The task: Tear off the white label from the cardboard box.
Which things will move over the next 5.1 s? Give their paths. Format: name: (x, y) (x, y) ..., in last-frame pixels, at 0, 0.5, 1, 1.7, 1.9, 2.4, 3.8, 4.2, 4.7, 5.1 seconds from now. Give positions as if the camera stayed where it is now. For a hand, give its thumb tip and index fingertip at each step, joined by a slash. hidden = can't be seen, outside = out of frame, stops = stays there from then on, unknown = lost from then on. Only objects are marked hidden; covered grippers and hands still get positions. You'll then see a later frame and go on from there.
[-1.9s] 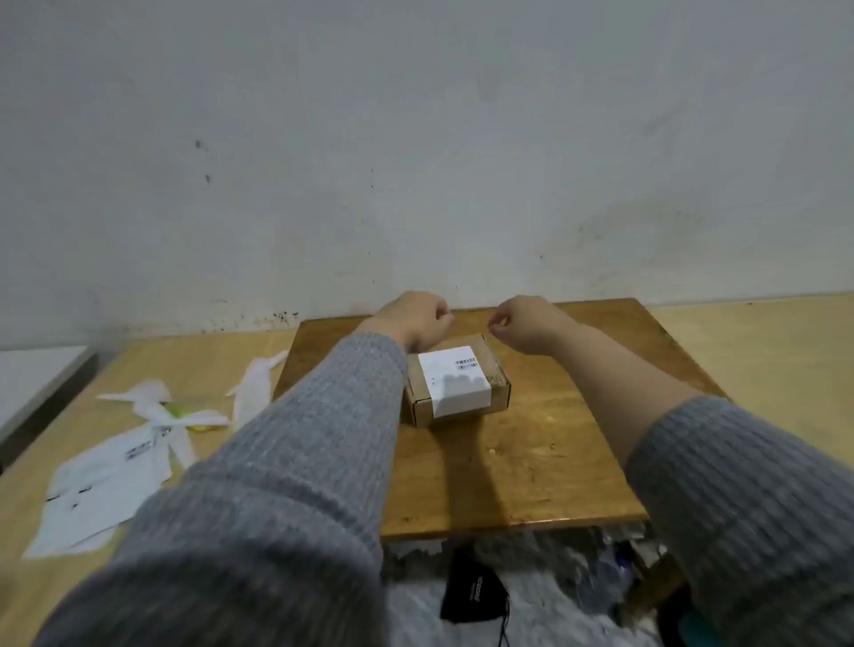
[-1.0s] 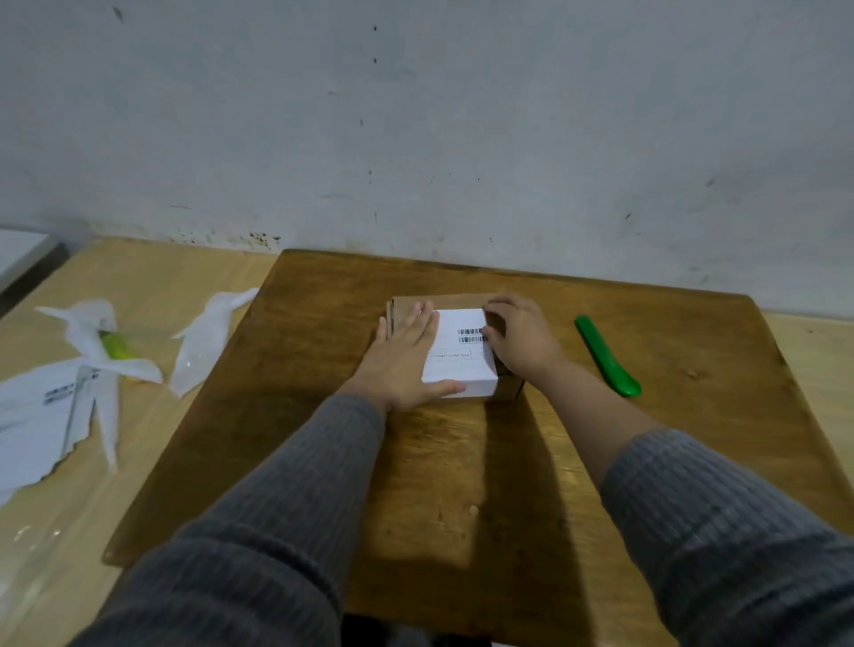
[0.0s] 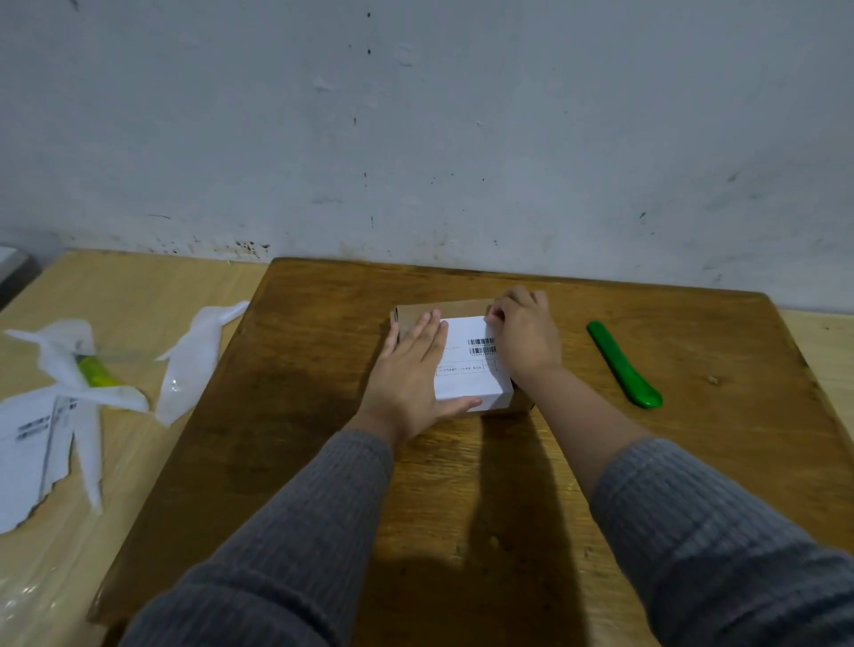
small brown cardboard box: (460, 356) (463, 356) (463, 357) (464, 355) (466, 358) (473, 353) (462, 352) (471, 350) stops
left hand: (478, 393)/(442, 313) (479, 393)/(441, 312) (479, 393)/(441, 310) (479, 394)/(438, 309) (480, 394)/(440, 307) (464, 402)/(420, 302) (454, 387)/(419, 316) (453, 381)/(422, 312) (463, 383)/(425, 315) (467, 377)/(425, 314)
right hand: (493, 308)/(495, 308) (493, 302)/(482, 311) (493, 309)/(483, 305) (467, 315)/(469, 315) (471, 311)/(471, 314) (467, 312)/(463, 300) (455, 328)/(447, 320) (475, 331)/(471, 344) (473, 340)/(468, 324) (478, 338)/(477, 339)

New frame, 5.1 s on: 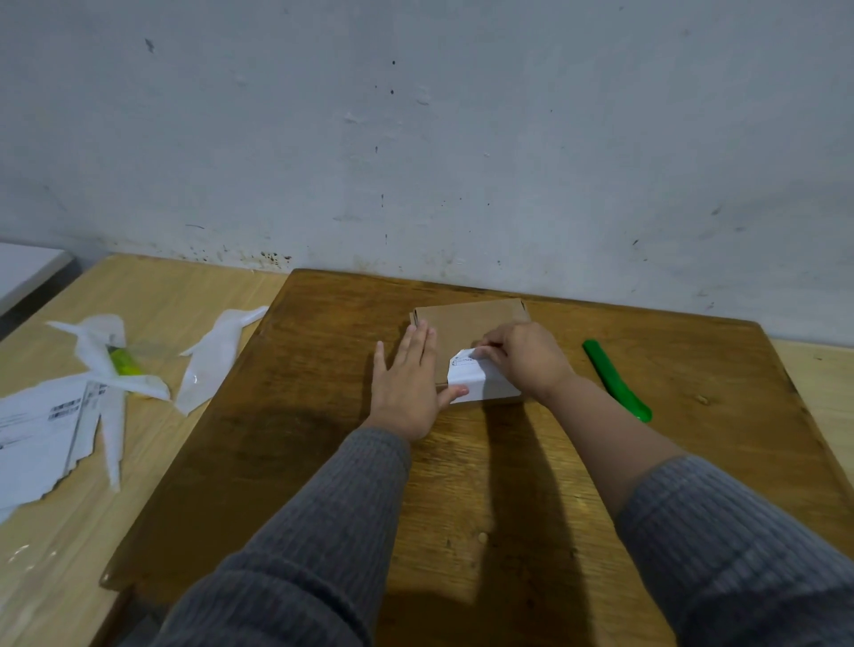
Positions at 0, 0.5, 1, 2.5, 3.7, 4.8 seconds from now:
small brown cardboard box: (472, 350) (478, 346) (484, 356) (485, 332) (487, 330) (483, 322)
white barcode label: (479, 376) (488, 376) (490, 387) (509, 374) (502, 376) (553, 456)
left hand: (466, 381)/(429, 322) (476, 379)/(437, 322) (454, 386)/(460, 337) (473, 366)/(462, 320) (473, 365)/(461, 320) (522, 417)/(527, 420)
right hand: (478, 344)/(476, 347) (489, 337)/(483, 339) (473, 351)/(474, 348) (523, 370)/(517, 369) (517, 373)/(514, 373) (552, 441)/(558, 443)

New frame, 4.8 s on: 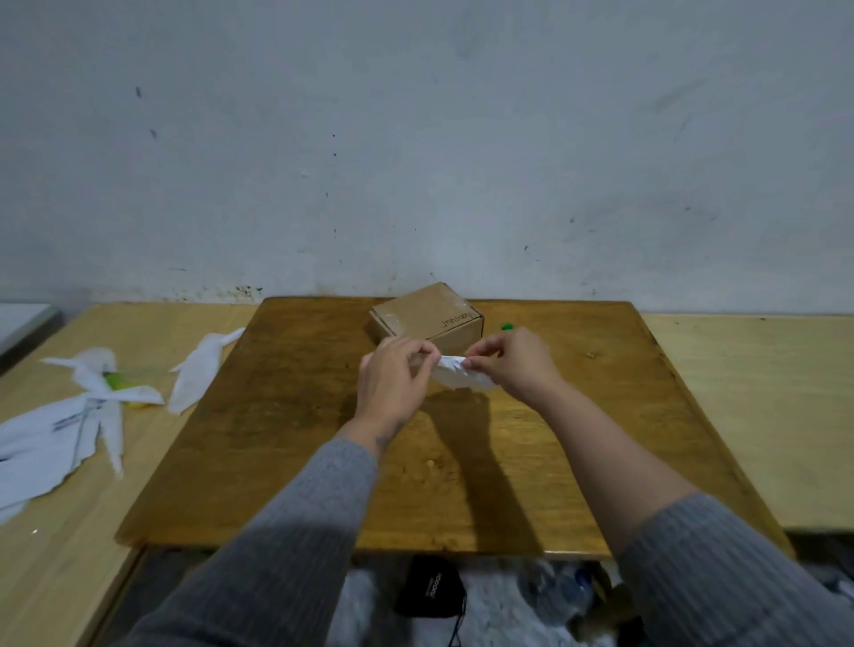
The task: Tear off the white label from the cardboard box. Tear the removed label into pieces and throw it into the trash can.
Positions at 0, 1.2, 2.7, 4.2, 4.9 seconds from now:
white barcode label: (460, 372) outside outside outside hidden
left hand: (436, 348)/(441, 351) outside outside outside outside
right hand: (459, 363)/(463, 363) outside outside outside outside

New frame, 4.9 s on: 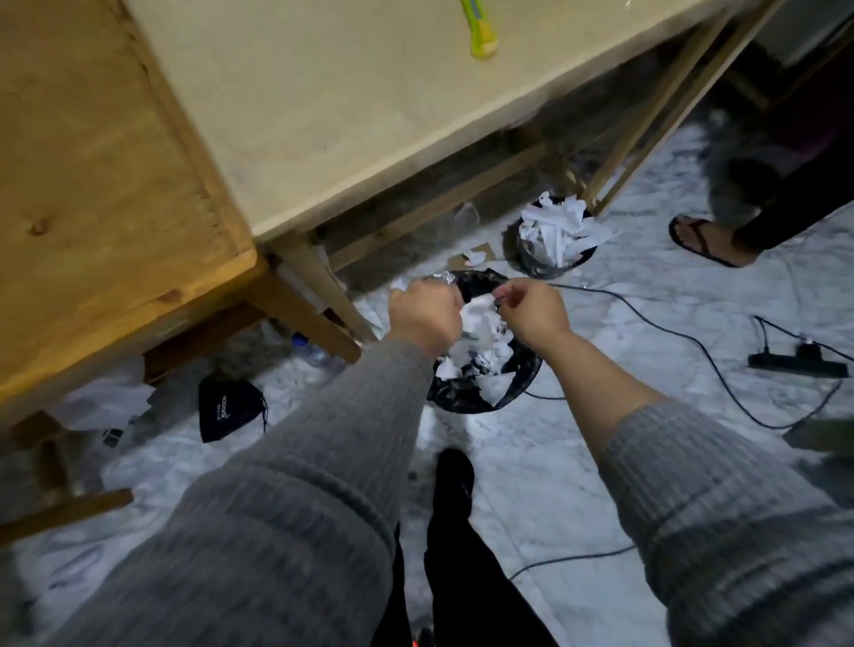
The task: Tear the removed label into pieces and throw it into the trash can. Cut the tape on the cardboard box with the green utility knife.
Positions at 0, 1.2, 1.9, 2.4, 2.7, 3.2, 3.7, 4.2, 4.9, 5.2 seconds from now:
left hand: (448, 304)/(459, 304) outside outside outside outside outside outside outside outside outside
right hand: (506, 307)/(493, 299) outside outside outside outside outside outside outside outside outside

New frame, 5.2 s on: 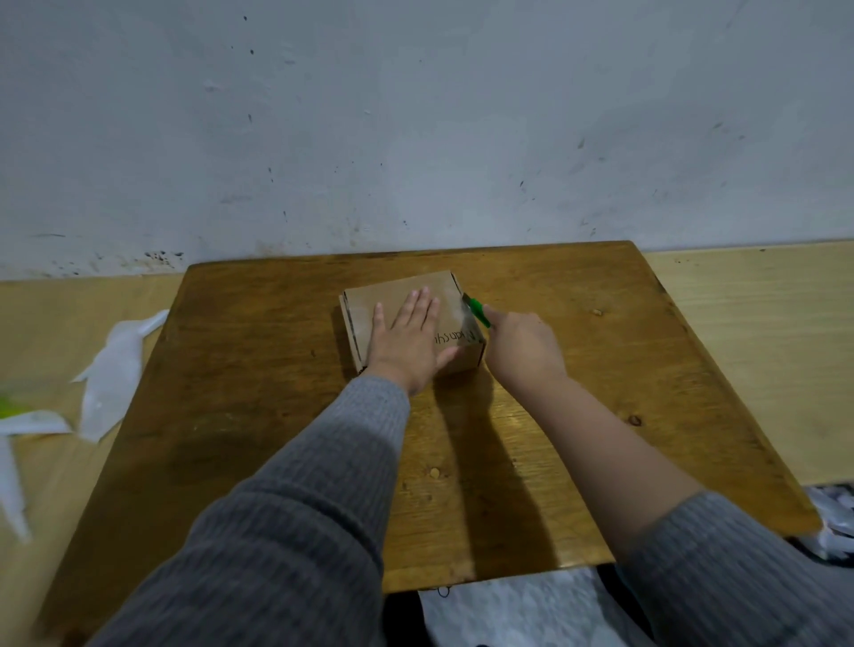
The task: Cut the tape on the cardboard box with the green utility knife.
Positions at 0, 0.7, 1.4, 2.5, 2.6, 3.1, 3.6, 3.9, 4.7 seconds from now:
small brown cardboard box: (412, 324) (414, 330) (416, 334) (398, 297) (403, 299) (409, 338) stops
green utility knife: (478, 311) (481, 322) (512, 358) (447, 254) (456, 258) (457, 319) (407, 279) (386, 277) (436, 275)
left hand: (455, 341)/(435, 293) (457, 342)/(433, 298) (458, 345)/(434, 304) (417, 308)/(416, 275) (414, 300)/(407, 266) (406, 323)/(373, 296) (406, 326)/(371, 296) (411, 327)/(368, 297) (422, 325)/(369, 296)
right hand: (495, 330)/(483, 307) (494, 340)/(488, 318) (523, 363)/(518, 334) (457, 261)/(457, 251) (467, 265)/(467, 257) (466, 329)/(465, 314) (426, 276)/(415, 262) (409, 268)/(396, 258) (463, 261)/(442, 262)

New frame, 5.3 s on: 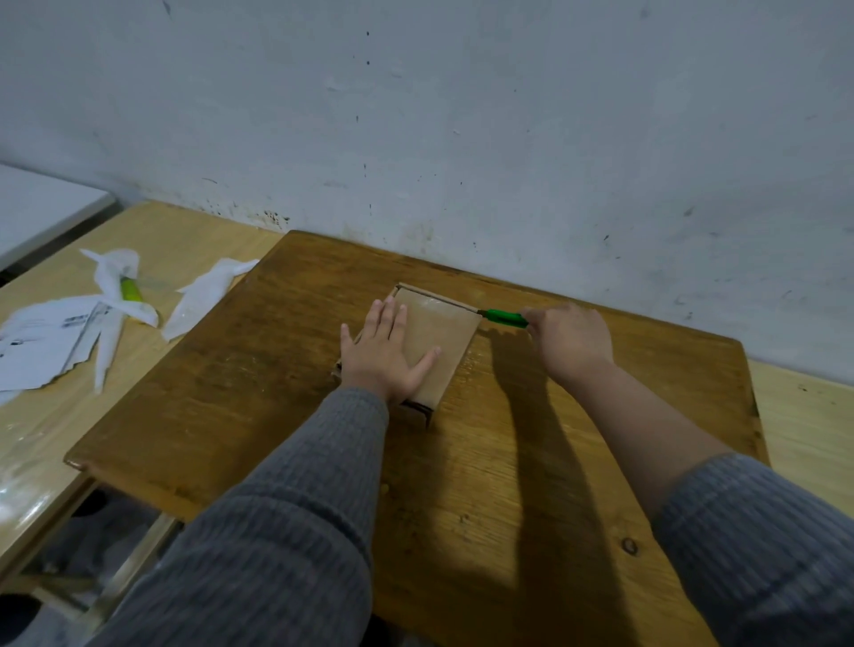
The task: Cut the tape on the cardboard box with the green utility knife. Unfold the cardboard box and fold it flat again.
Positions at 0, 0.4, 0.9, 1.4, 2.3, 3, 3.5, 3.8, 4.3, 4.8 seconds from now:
small brown cardboard box: (414, 352) (413, 352) (413, 351) (410, 348) (366, 339) (356, 350) (375, 341) (388, 344) (387, 341) (398, 344)
green utility knife: (506, 317) (543, 312) (522, 352) (529, 372) stops
left hand: (435, 346)/(400, 302) (435, 346)/(400, 302) (435, 346)/(399, 302) (440, 343)/(410, 290) (351, 314)/(347, 281) (340, 334)/(338, 296) (366, 331)/(342, 295) (382, 340)/(358, 301) (383, 348)/(389, 312) (381, 340)/(402, 313)
right hand: (538, 315)/(518, 303) (553, 331)/(551, 302) (541, 385)/(540, 345) (487, 362)/(502, 342) (405, 326)/(419, 312) (338, 368)/(360, 335) (410, 363)/(438, 339) (408, 373)/(438, 345) (400, 379)/(412, 354) (399, 385)/(415, 354)

